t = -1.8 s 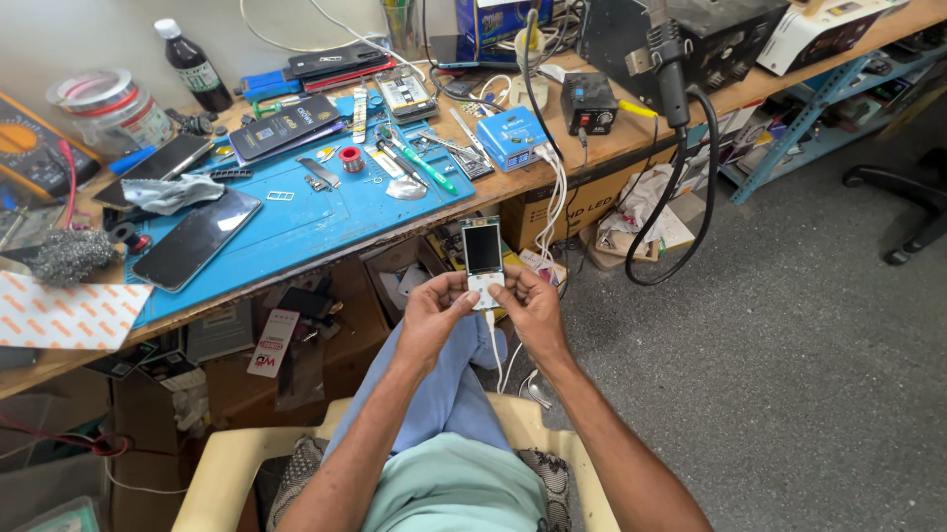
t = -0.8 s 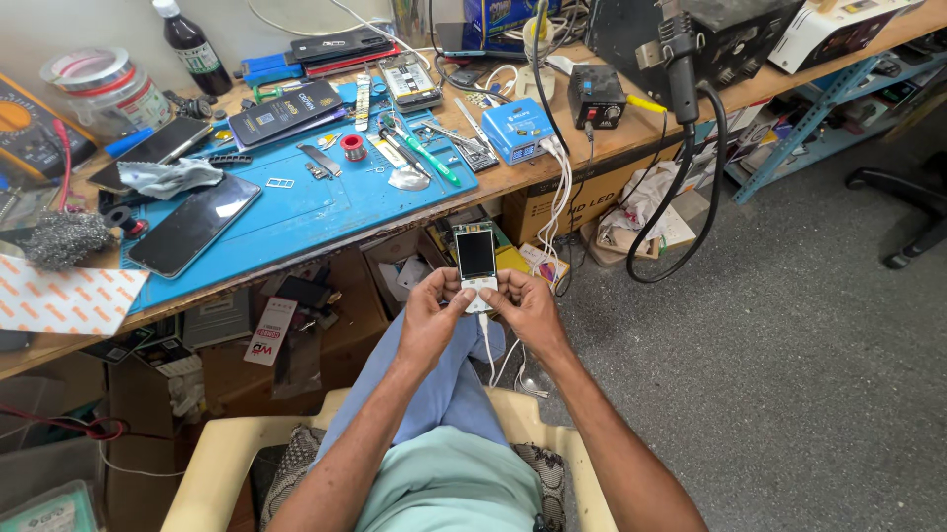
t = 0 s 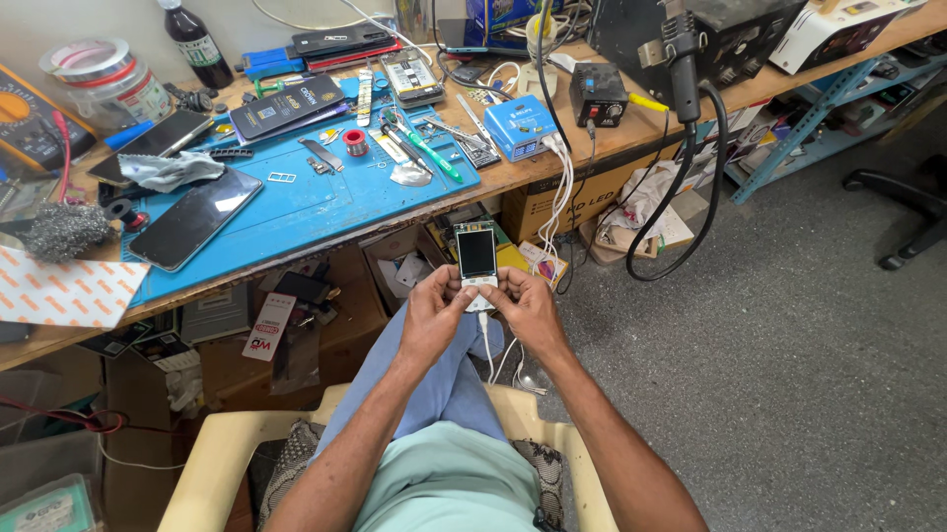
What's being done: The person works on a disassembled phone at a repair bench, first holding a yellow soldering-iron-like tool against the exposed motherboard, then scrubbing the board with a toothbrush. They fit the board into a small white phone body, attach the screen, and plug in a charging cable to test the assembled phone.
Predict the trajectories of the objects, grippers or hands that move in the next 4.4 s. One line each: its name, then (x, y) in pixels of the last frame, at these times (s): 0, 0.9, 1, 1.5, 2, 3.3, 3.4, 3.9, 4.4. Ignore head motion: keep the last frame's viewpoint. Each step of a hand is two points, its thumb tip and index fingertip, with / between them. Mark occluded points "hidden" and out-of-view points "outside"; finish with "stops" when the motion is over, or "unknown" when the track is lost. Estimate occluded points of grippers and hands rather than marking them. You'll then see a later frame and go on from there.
small white phone with black screen and attached charging cable: (476, 266) (480, 252) (469, 247) (439, 242) (438, 245) (463, 257) (469, 261) (467, 270) (468, 272)
left hand: (475, 290)/(475, 283) (471, 287)/(466, 289) (465, 282)/(463, 285) (454, 275)/(451, 254) (451, 275)/(450, 264) (470, 292)/(470, 275) (473, 295)/(473, 278) (466, 295)/(467, 288) (468, 296)/(468, 290)
right hand: (483, 290)/(480, 283) (482, 289)/(481, 273) (480, 292)/(479, 272) (474, 300)/(472, 298) (467, 301)/(465, 302) (484, 290)/(479, 273) (483, 291)/(479, 272) (473, 297)/(472, 280) (473, 297)/(473, 287)

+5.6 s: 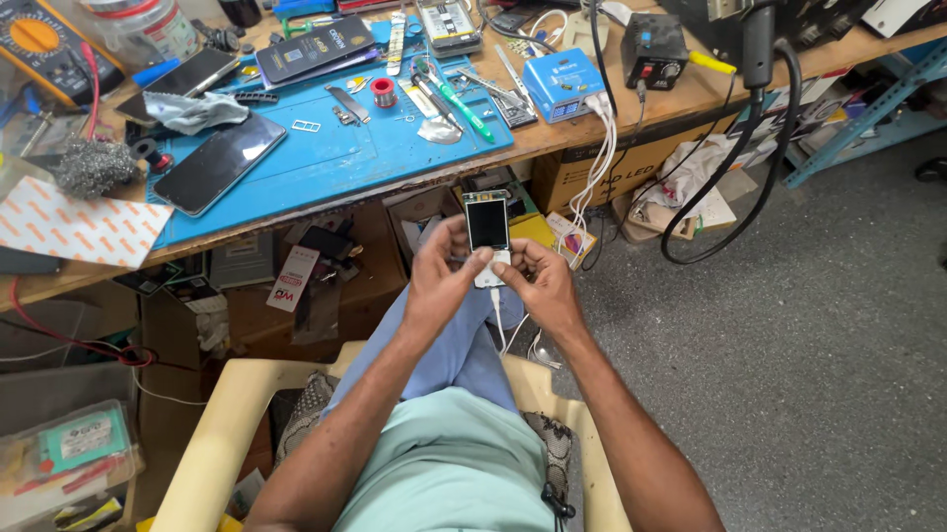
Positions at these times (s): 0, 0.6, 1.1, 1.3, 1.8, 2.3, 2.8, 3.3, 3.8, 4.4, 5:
left hand: (491, 252)/(480, 224) (494, 221)/(484, 214) (483, 232)/(484, 204) (488, 229)/(483, 207) (487, 231)/(485, 206) (481, 215)/(482, 206) (482, 218)/(473, 210) (491, 242)/(479, 214) (482, 242)/(482, 227) (486, 265)/(486, 259) (485, 264)/(484, 263)

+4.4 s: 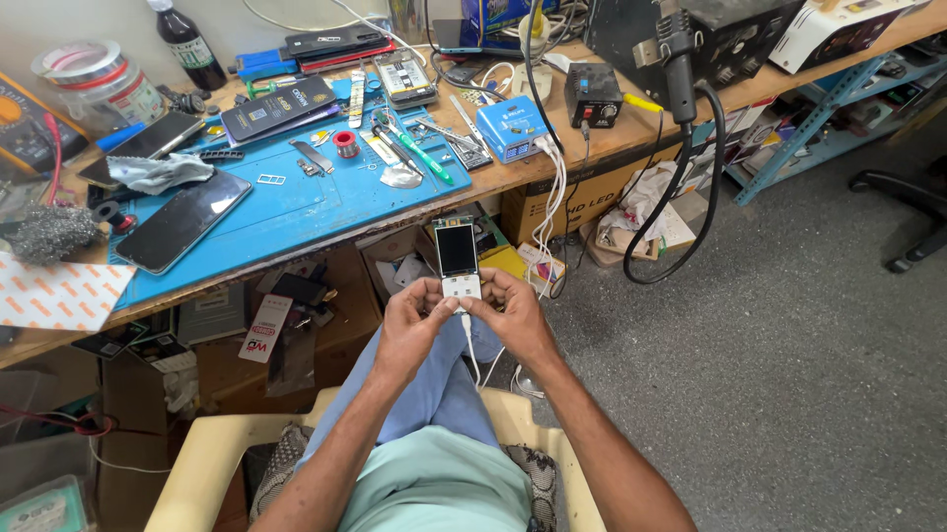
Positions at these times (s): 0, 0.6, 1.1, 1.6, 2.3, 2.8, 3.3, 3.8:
small white phone with black screen and attached charging cable: (457, 263) (460, 266) (432, 288) (438, 295) (436, 295) (434, 296) (455, 307) (456, 311)
left hand: (456, 300)/(456, 295) (454, 300)/(454, 299) (431, 275)/(432, 263) (438, 278)/(437, 266) (431, 282)/(430, 268) (429, 281)/(425, 266) (450, 297)/(448, 279) (450, 300)/(448, 290)
right hand: (464, 302)/(464, 280) (465, 302)/(465, 282) (450, 322)/(451, 298) (450, 317)/(451, 305) (449, 315)/(453, 308) (449, 314)/(451, 294) (465, 300)/(465, 287) (461, 304)/(464, 293)

